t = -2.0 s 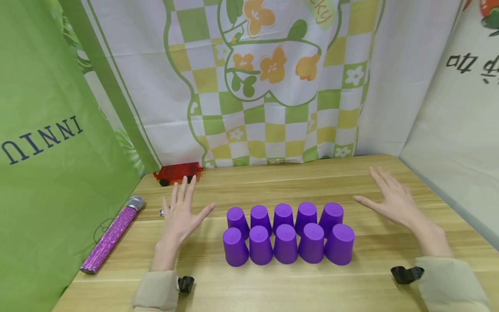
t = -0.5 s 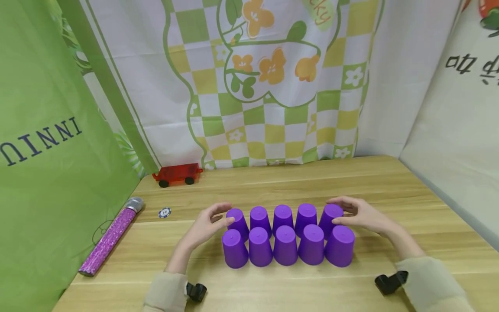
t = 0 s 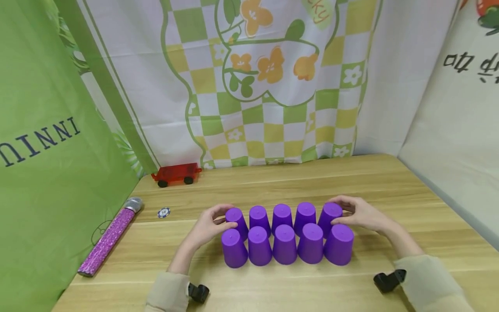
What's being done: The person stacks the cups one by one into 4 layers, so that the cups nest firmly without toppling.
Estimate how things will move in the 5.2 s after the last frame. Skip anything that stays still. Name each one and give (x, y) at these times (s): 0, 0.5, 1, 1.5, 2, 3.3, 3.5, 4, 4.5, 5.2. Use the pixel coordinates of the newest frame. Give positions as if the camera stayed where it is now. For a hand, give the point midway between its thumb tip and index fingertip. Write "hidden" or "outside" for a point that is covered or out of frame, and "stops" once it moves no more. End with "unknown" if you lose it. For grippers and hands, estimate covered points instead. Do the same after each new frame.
purple plastic cup: (330, 216) (330, 216) (329, 202) (309, 187) (298, 191) (289, 196) stops
purple plastic cup: (236, 221) (236, 221) (236, 222) (236, 221) (236, 221) (236, 222) (236, 222) (236, 222) (233, 219) (231, 205)
left hand: (240, 214) (240, 215) (240, 216) (240, 215) (240, 216) (240, 216) (240, 216) (240, 216) (235, 213) (232, 196)
right hand: (331, 212) (332, 212) (331, 192) (313, 178) (300, 182) (291, 189) (291, 189) (300, 184) (316, 185) (317, 203)

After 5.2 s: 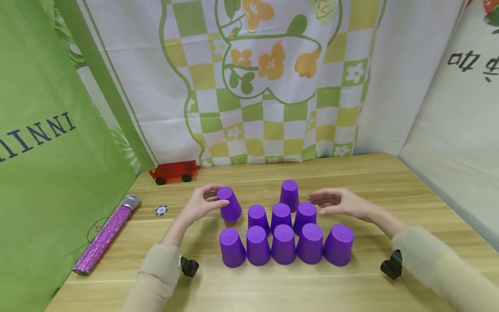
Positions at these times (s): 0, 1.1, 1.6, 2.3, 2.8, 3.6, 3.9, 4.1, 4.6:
purple plastic cup: (229, 204) (257, 193) (265, 195) stops
purple plastic cup: (305, 216) (305, 216) (304, 215) (305, 216) (305, 215) (321, 207) (323, 199) (320, 195) (312, 193)
left hand: (231, 195) (259, 185) (267, 186) (271, 188) (270, 189) (244, 186) (241, 194) (243, 199) (244, 207)
right hand: (317, 203) (310, 211) (308, 211) (308, 212) (309, 211) (325, 196) (327, 189) (324, 184) (316, 184)

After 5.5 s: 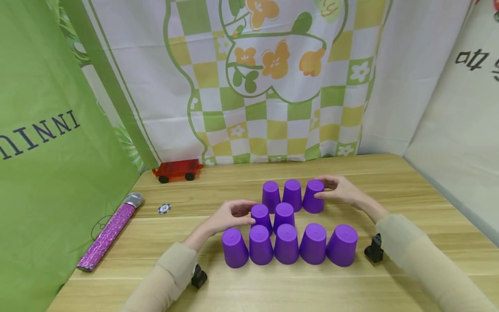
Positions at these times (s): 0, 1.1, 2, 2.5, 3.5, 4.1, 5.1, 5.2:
purple plastic cup: (260, 217) (260, 217) (241, 210) (240, 200) (249, 199) stops
purple plastic cup: (342, 245) (342, 245) (342, 245) (342, 245) (341, 245) (342, 245) (346, 239) (349, 236)
left hand: (260, 212) (262, 213) (244, 200) (242, 191) (252, 191) (253, 192) (247, 190) (243, 188)
right hand: (316, 187) (317, 189) (342, 189) (351, 203) (353, 230) (346, 232) (353, 227) (356, 223)

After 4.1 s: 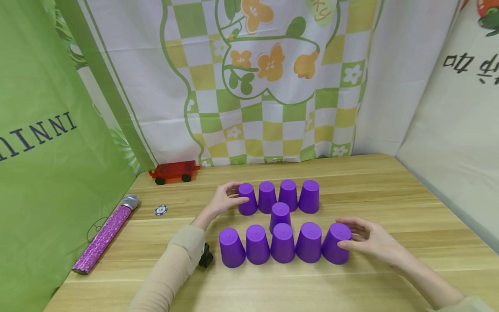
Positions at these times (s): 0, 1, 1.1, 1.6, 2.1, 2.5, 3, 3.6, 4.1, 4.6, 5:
purple plastic cup: (337, 243) (341, 238) (343, 234) (346, 204) (326, 178) (308, 171) (300, 172) stops
purple plastic cup: (232, 248) (232, 248) (232, 248) (232, 248) (232, 248) (232, 248) (232, 248) (232, 248) (230, 247) (223, 239) (216, 217)
left hand: (250, 192) (244, 190) (240, 188) (214, 178) (206, 193) (216, 208) (231, 229) (237, 238) (235, 236) (227, 227) (221, 208)
right hand: (341, 230) (347, 225) (350, 221) (353, 193) (331, 167) (311, 160) (302, 162) (300, 164) (301, 164) (314, 161) (330, 170)

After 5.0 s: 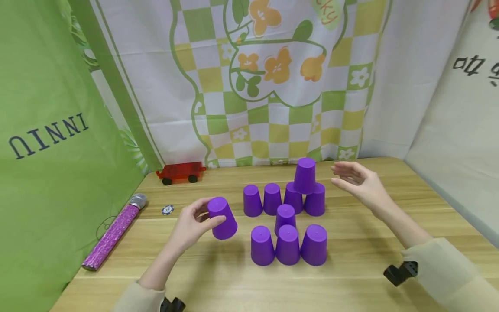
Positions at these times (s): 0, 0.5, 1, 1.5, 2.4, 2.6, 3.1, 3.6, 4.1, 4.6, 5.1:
purple plastic cup: (222, 218) (231, 191) (245, 175) (255, 172) (260, 176) stops
purple plastic cup: (314, 244) (314, 244) (314, 244) (314, 244) (314, 244) (315, 245) (318, 244) (331, 240) (348, 218) (355, 188) (339, 151)
left hand: (227, 208) (236, 181) (249, 166) (260, 164) (266, 168) (265, 169) (265, 169) (253, 166) (241, 171) (240, 186) (250, 212)
right hand: (336, 173) (335, 205) (327, 226) (319, 232) (318, 234) (317, 234) (321, 233) (337, 226) (356, 205) (362, 175) (347, 138)

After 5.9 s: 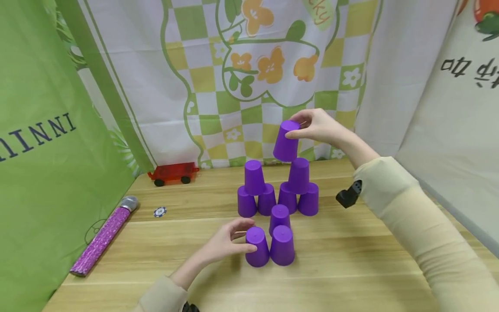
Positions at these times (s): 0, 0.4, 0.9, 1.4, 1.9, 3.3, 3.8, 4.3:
purple plastic cup: (287, 141) (279, 154) (276, 170) (275, 175) stops
purple plastic cup: (257, 247) (257, 247) (257, 246) (257, 246) (257, 246) (237, 197) (239, 172) (247, 155)
left hand: (258, 233) (262, 238) (261, 240) (261, 240) (261, 240) (242, 190) (244, 164) (251, 147)
right hand: (290, 131) (279, 146) (276, 160) (275, 166) (278, 165) (313, 159) (322, 183) (315, 205)

